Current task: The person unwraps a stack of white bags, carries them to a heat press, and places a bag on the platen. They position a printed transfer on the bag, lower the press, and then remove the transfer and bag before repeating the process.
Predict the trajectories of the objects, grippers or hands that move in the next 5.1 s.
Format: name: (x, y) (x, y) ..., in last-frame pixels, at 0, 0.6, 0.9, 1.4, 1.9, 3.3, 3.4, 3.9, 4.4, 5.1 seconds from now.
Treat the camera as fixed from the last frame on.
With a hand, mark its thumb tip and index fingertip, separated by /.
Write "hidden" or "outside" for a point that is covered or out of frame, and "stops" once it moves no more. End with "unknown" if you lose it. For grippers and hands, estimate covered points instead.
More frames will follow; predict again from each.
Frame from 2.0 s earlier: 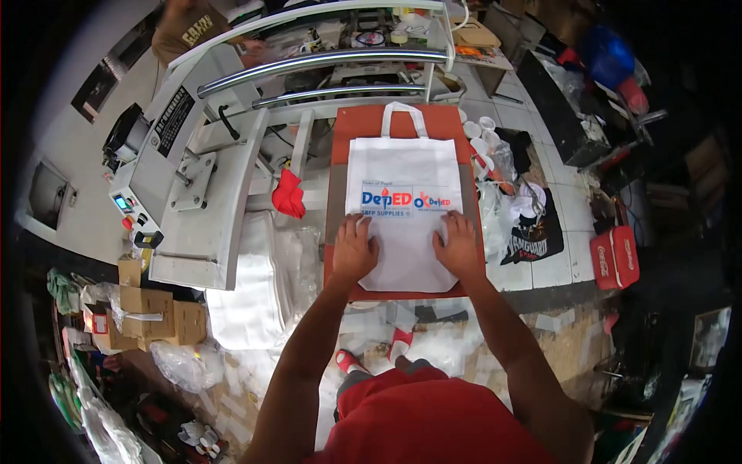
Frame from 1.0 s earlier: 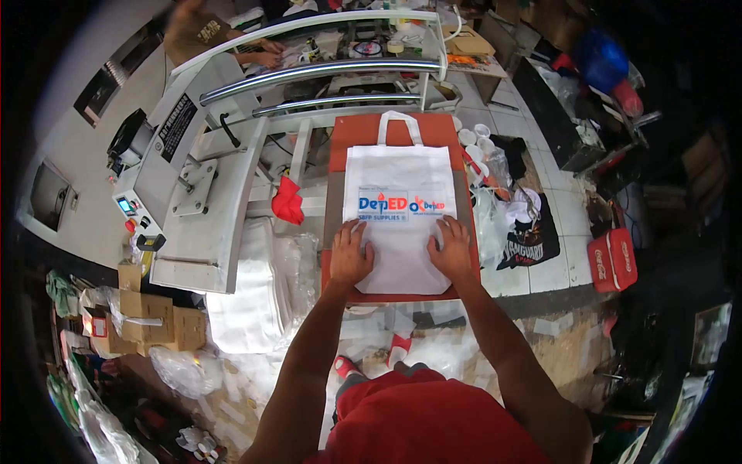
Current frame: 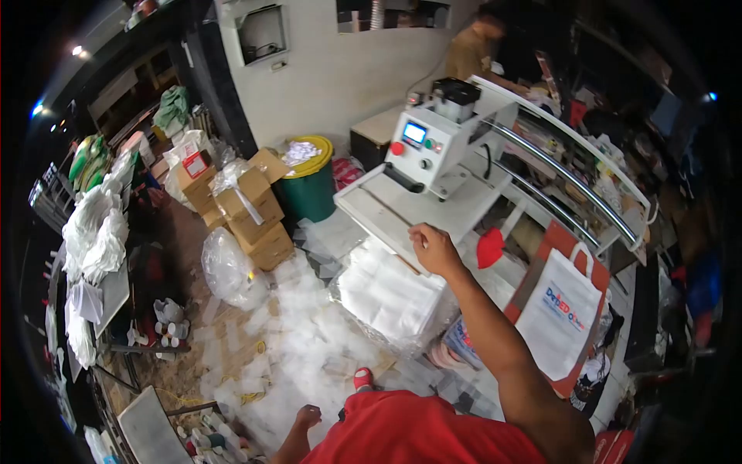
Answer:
white heat press head with control panel: (435, 168) (435, 168) (435, 168) (430, 172) (445, 181) (587, 278) (586, 277) (582, 266) (564, 262) (564, 262)
left hand: (323, 412)/(320, 409) (315, 339)/(314, 341) (351, 261)/(355, 258) (412, 191)/(411, 178) (434, 203)/(434, 195) (428, 273)/(432, 269) (423, 247)/(426, 241) (434, 220)/(432, 214) (312, 211)/(304, 217) (333, 286)/(328, 285)
right hand: (419, 239)/(416, 233) (468, 358)/(470, 360) (507, 343)/(512, 338) (500, 352)/(516, 340) (498, 358)/(516, 342) (568, 314)/(577, 315) (570, 316)/(578, 314) (578, 322)/(585, 316) (481, 294)/(492, 294) (445, 310)/(452, 313)

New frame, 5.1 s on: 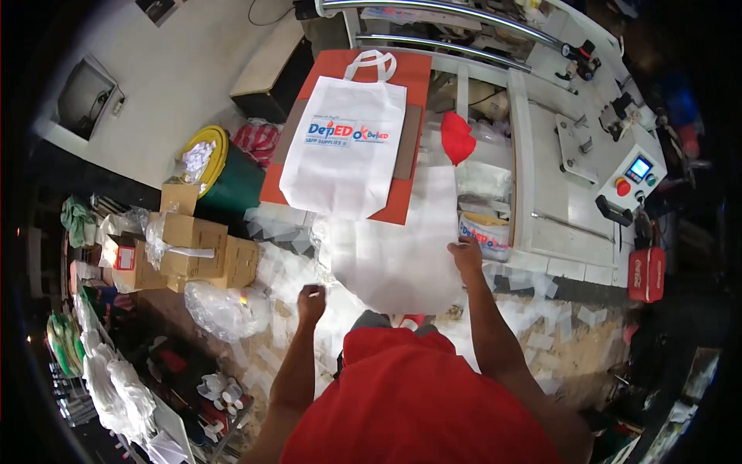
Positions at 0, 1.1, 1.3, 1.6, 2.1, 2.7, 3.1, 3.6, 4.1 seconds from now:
white tote bag: (397, 249) (170, 76) (286, 53) (342, 145) (346, 143) stops
left hand: (322, 286)/(316, 286) (157, 64)/(146, 40) (215, 66)/(218, 40) (292, 146)/(298, 130) (295, 137)/(298, 122) (260, 262)/(257, 252) (294, 338)/(289, 340) (304, 326)/(301, 324) (297, 329)/(294, 326)

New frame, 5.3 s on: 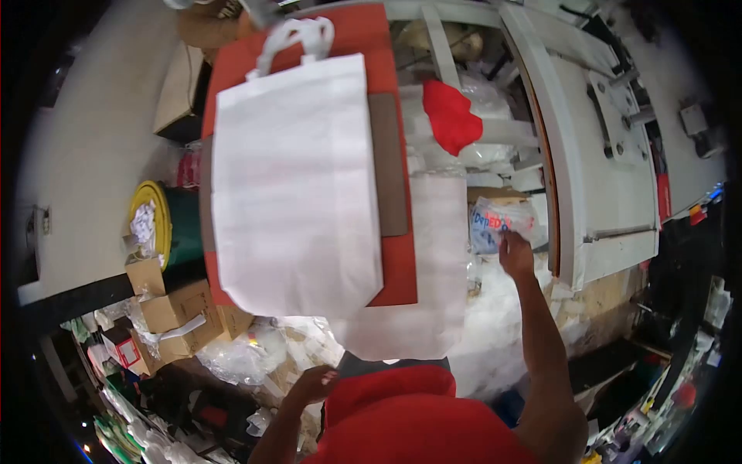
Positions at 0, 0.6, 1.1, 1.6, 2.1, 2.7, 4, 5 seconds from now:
white heat press head with control panel: (620, 139) (620, 139) (620, 139) (620, 139) (620, 139) (620, 139) (626, 117) (268, 122)
clear DepED logo transfer film: (506, 225) (299, 258) (270, 186) (265, 185) (267, 188) (266, 187) (260, 218) hidden
left hand: (337, 377)/(336, 370) (240, 255)/(238, 241) (210, 196)/(202, 179) (218, 248)/(211, 239) (230, 248)/(217, 219) (231, 246)/(218, 215) (318, 363)/(317, 364) (383, 411)/(384, 410)
right hand: (505, 239)/(503, 234) (386, 269)/(399, 231) (346, 228)/(359, 206) (356, 235)/(370, 226) (332, 237)/(334, 205) (332, 235)/(337, 203) (639, 247)/(651, 238) (315, 386)/(290, 373)

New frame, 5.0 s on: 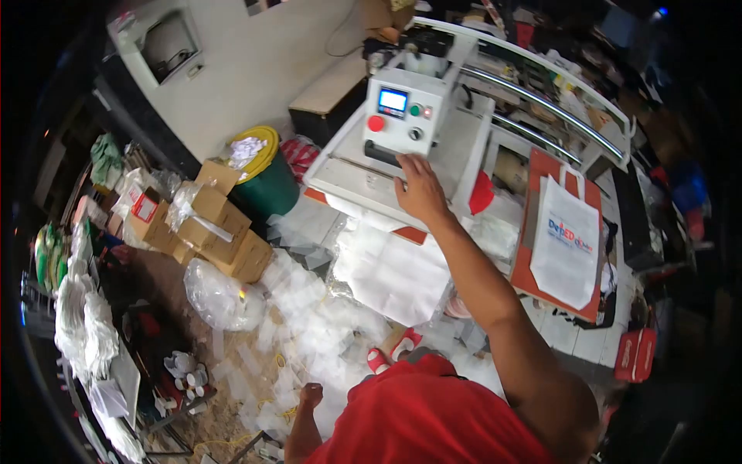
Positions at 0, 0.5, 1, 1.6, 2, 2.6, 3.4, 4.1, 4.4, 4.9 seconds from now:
white tote bag: (397, 273) (397, 273) (397, 273) (397, 273) (397, 274) (449, 286) (629, 208) (562, 244) stops
clear DepED logo transfer film: (569, 235) (569, 235) (560, 238) (444, 356) hidden hidden hidden hidden hidden hidden
left hand: (322, 386)/(322, 388) (347, 363)/(348, 363) (389, 379)/(385, 377) (392, 374)/(389, 372) (368, 401)/(365, 400) (380, 347)/(372, 339) (601, 191)/(614, 176) (548, 225)/(547, 213) (545, 241)/(540, 230) (544, 256)/(539, 247)
right hand: (401, 173)/(403, 159) (586, 273)/(585, 273) (592, 235)/(592, 236) (487, 321)/(489, 318) (440, 261)/(447, 264) (490, 269)/(493, 260) (664, 230)/(665, 221) (596, 244)/(598, 239) (600, 265)/(605, 262) (590, 283)/(597, 279)

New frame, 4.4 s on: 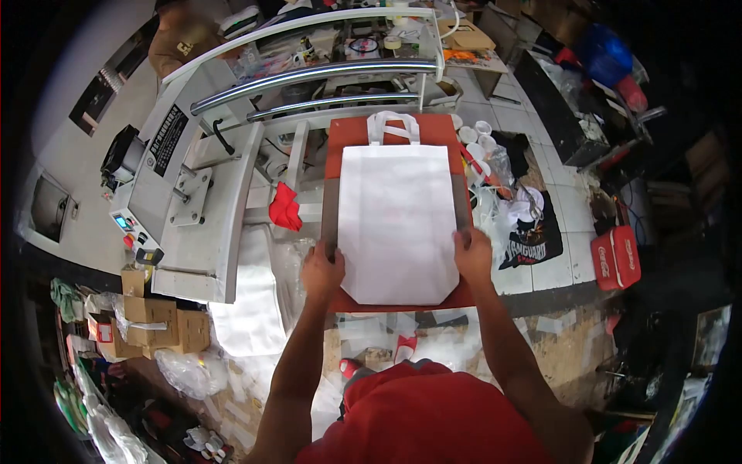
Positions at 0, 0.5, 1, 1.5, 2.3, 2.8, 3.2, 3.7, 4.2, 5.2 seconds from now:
clear DepED logo transfer film: hidden hidden hidden (342, 290) (349, 322) (399, 223) (397, 222) (397, 226) (397, 227) (398, 233)
left hand: (337, 249)/(327, 237) (343, 266)/(335, 257) (297, 360)/(296, 358) (312, 451)/(311, 452) (330, 316)/(328, 298) (353, 209)/(345, 198) (362, 247)/(357, 229) stops
right hand: (455, 232)/(463, 224) (447, 261)/(460, 250) (433, 307)/(435, 304) (370, 283)/(369, 271) (405, 303)/(404, 286) (435, 238)/(442, 221) (431, 241)/(439, 219) stops

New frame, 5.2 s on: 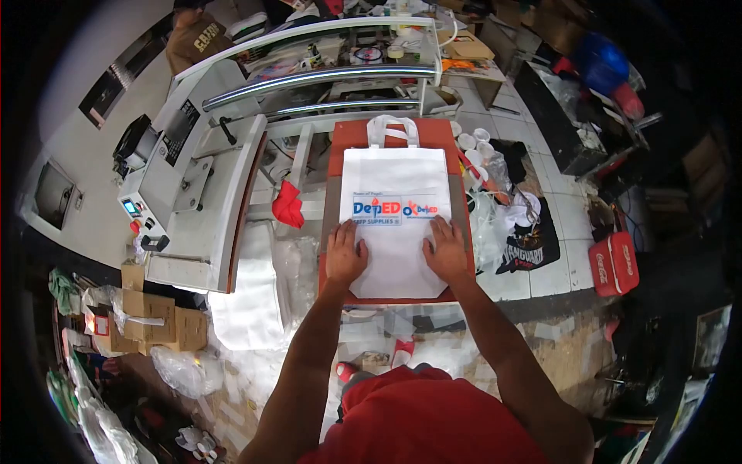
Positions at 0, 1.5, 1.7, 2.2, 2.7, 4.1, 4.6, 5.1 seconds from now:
white heat press head with control panel: (183, 188) (223, 203) (268, 200) (355, 182) (373, 168) (333, 185) stops
white tote bag: (249, 296) (249, 296) (249, 296) (249, 296) (249, 296) (245, 304) (78, 256) (197, 233)
clear DepED logo transfer film: (394, 210) (182, 309) (182, 309) hidden hidden hidden hidden hidden
left hand: (359, 239)/(353, 220) (245, 413)/(248, 413) (241, 399)/(242, 398) (199, 340)/(199, 341) (202, 242)/(200, 230) (200, 331)/(203, 335) (92, 241)/(84, 218) (168, 246)/(169, 235)
right hand: (427, 238)/(435, 219) (191, 255)/(214, 245) (227, 252)/(243, 244) (333, 251)/(338, 237) (379, 245)/(383, 232) (267, 306)/(285, 295) (72, 249)/(62, 232) (211, 241)/(213, 233)

